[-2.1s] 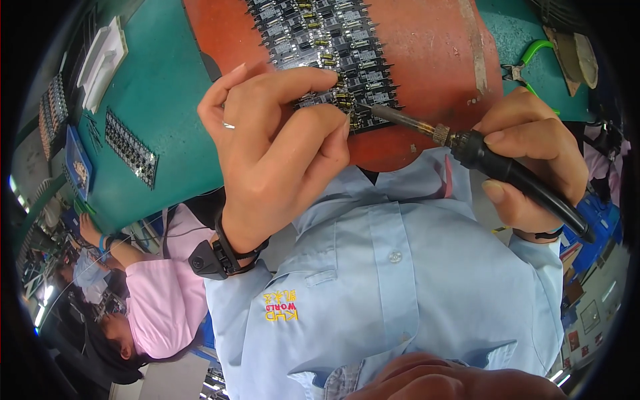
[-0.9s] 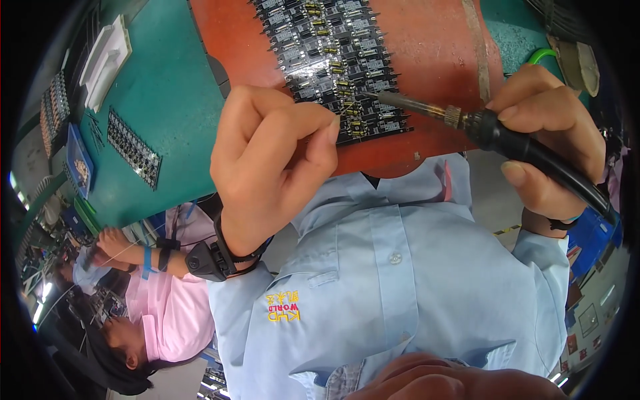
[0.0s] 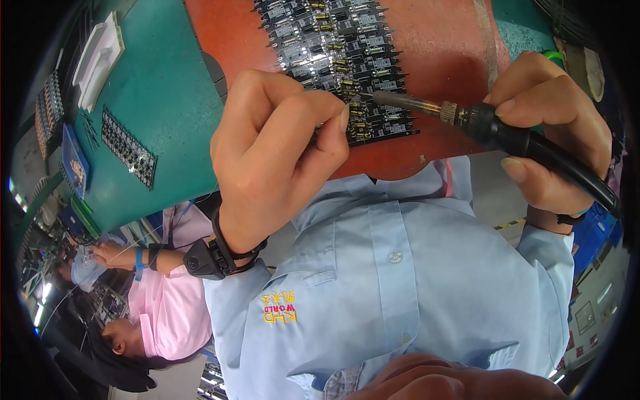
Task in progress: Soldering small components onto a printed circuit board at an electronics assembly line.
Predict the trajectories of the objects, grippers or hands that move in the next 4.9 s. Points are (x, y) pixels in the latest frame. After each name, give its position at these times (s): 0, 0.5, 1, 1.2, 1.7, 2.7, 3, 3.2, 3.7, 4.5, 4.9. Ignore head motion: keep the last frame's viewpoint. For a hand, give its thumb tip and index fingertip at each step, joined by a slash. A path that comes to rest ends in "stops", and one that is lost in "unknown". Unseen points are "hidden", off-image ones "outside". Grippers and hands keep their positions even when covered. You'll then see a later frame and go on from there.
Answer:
black-handled soldering iron: (482, 123) (480, 123) (485, 124) (483, 124) (495, 130) (482, 102) (481, 101) (479, 102) (498, 105) (479, 97) (480, 102)
thin silver solder wire: (349, 104) (348, 122) (355, 104) (357, 104) (347, 105) (345, 93) (343, 85) (343, 108) (345, 91) (347, 83) (336, 100)
left hand: (328, 116)/(331, 106) (327, 125)/(331, 123) (328, 111)/(336, 109) (330, 106)/(336, 107) (321, 113)/(324, 112) (320, 109)/(323, 90) (320, 107)/(324, 88) (319, 112)/(324, 101) (318, 97)/(323, 95) (316, 92)/(324, 88) (312, 107)/(320, 105)
right hand: (511, 168)/(504, 109) (514, 176)/(510, 118) (515, 172)/(508, 113) (514, 169)/(508, 110) (526, 180)/(527, 118) (516, 153)/(509, 90) (515, 151)/(507, 87) (515, 152)/(503, 93) (519, 153)/(514, 91) (515, 150)/(505, 83) (512, 160)/(508, 100)

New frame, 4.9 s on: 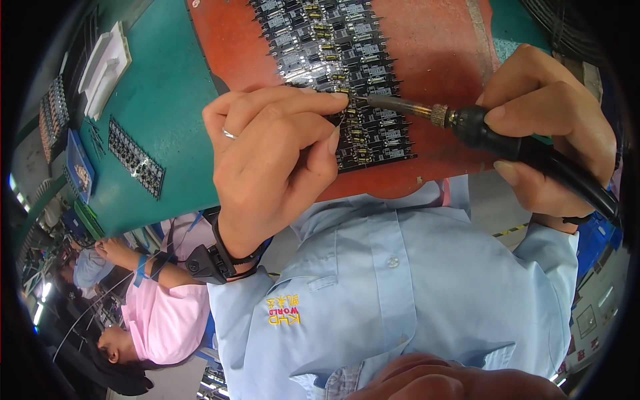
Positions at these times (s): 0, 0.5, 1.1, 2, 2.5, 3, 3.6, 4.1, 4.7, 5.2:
black-handled soldering iron: (474, 127) (566, 153) (594, 156) (504, 144) (472, 136) (474, 133) (474, 136) (484, 138) (471, 135) (469, 135)
thin silver solder wire: (340, 123) (333, 124) (325, 126) (344, 117) (345, 107) (346, 105) (347, 101) (350, 99) (328, 104) (309, 110)
large black circuit board panel with yellow components: (333, 62) (333, 62) (343, 81) stops
left hand: (317, 129)/(325, 129) (322, 133)/(321, 132) (319, 133)/(305, 134) (321, 122)/(317, 123) (323, 117)/(323, 117) (323, 111)/(323, 108) (323, 108)/(325, 108) (322, 105)/(325, 102) (318, 102)/(323, 103) (290, 117)/(281, 112)
right hand: (503, 181)/(500, 127) (573, 191)/(578, 151) (586, 169)/(600, 155) (506, 191)/(526, 136) (490, 189)/(499, 128) (493, 186)/(498, 127) (496, 183)/(496, 133) (492, 192)/(503, 131) (493, 179)/(493, 127) (488, 178)/(489, 130)

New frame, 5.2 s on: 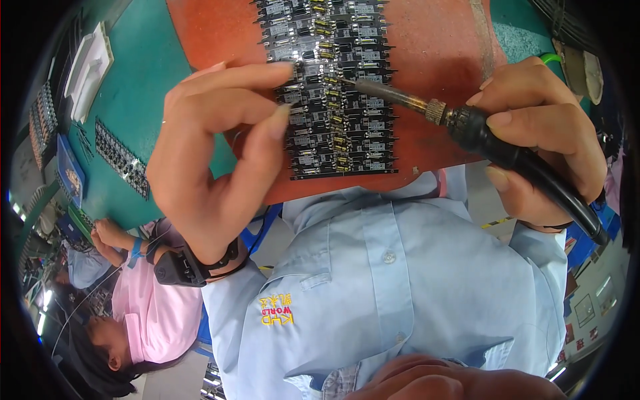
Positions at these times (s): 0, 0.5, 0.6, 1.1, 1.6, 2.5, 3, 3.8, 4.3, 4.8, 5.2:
black-handled soldering iron: (469, 128) (479, 130) (479, 128) (479, 126) (482, 102) (479, 100) (476, 103) (481, 102) (479, 101) (475, 100) (471, 107)
thin silver solder wire: (292, 103) (218, 115) (217, 112) (228, 104) (325, 80) (327, 74) (315, 98) (329, 90) (327, 95) (326, 100) (325, 104)
left hand: (272, 112)/(261, 107) (227, 122)/(195, 128) (223, 117)/(194, 126) (226, 118)/(210, 116) (296, 89)/(291, 87) (300, 83)/(298, 78) (285, 101)/(285, 102) (294, 90)/(301, 92) (304, 82)/(308, 82) (301, 77)/(312, 66) (297, 105)/(295, 104)
right hand: (489, 174)/(491, 123) (505, 192)/(506, 126) (505, 187)/(506, 121) (504, 184)/(507, 113) (509, 163)/(507, 91) (505, 153)/(501, 88) (507, 157)/(504, 93) (507, 154)/(505, 89) (507, 158)/(504, 89) (500, 153)/(497, 87) (502, 159)/(496, 100)

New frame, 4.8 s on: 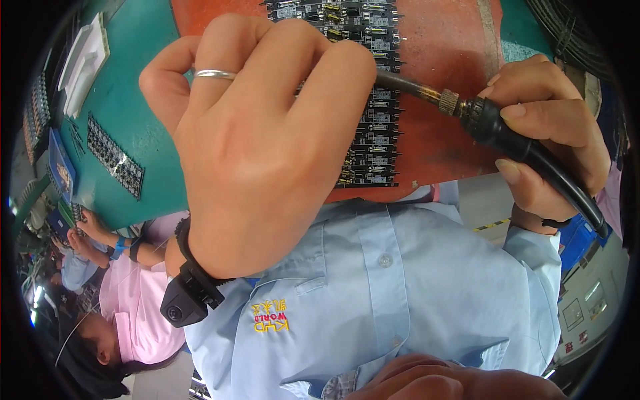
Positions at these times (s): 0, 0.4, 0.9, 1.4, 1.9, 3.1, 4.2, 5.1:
black-handled soldering iron: (483, 120) (479, 126) (485, 103) (455, 115) (515, 89) (494, 103) stops
thin silver solder wire: (337, 110) (336, 114) (386, 152) (435, 197) (365, 184) (300, 111) (334, 95) (332, 102)
left hand: (313, 83)/(327, 74) (307, 112)/(306, 112) (378, 193)/(380, 191) (410, 194)/(419, 184) (329, 199)/(342, 190) (271, 129)/(275, 106) (310, 94)/(287, 104) (316, 100)/(284, 115)
right hand: (502, 171)/(506, 111) (504, 177)/(504, 122) (491, 197)/(486, 134) (440, 191)/(457, 135) (505, 163)/(510, 103) (509, 169)/(516, 86) stops

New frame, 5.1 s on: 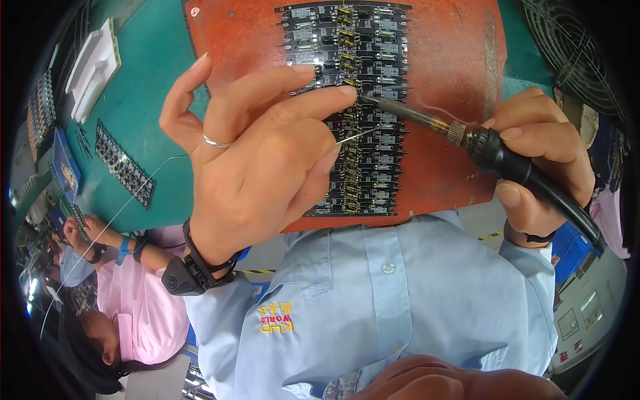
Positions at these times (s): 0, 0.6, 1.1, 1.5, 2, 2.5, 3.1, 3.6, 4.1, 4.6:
black-handled soldering iron: (486, 149) (492, 151) (523, 153) (587, 200) (563, 191) (477, 152) (487, 151) (480, 150) (493, 153) (479, 145)
thin silver solder wire: (341, 142) (347, 140) (347, 127) (297, 133) (314, 135) (317, 136) (313, 137) (320, 132) (294, 143) (254, 152)
left hand: (326, 139)/(297, 152) (322, 134)/(307, 144) (320, 123)/(309, 133) (286, 128)/(282, 138) (294, 140)/(285, 142) (293, 143)/(284, 145) (288, 143)/(279, 142) (293, 140)/(285, 136) (276, 141)/(261, 140) (275, 148)/(240, 151)
right hand: (494, 207)/(510, 135) (499, 211)/(516, 140) (531, 220)/(547, 143) (589, 228)/(588, 196) (560, 233)/(574, 179) (484, 203)/(502, 144) (491, 206)/(508, 141) (489, 206)/(505, 140) (497, 209)/(518, 146) (488, 204)/(506, 138)

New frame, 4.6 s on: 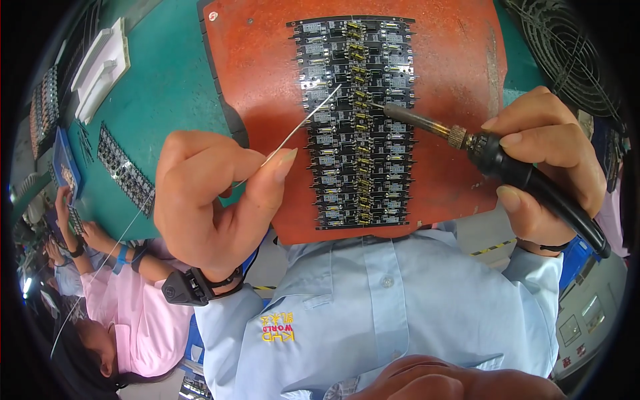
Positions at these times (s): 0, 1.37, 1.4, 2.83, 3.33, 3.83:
black-handled soldering iron: (486, 153) (493, 135) (493, 135) (491, 131) (488, 137) (509, 143)
thin silver solder wire: (268, 160) (337, 122) (338, 120) hidden (347, 125) (347, 123)
left hand: (288, 157)/(255, 157) (309, 135)/(307, 121) (308, 133)/(308, 120) unknown
right hand: (497, 209)/(510, 145) (506, 192)/(517, 122) (506, 192)/(517, 122) (503, 187)/(514, 121) (501, 189)/(511, 126) (518, 209)/(534, 135)

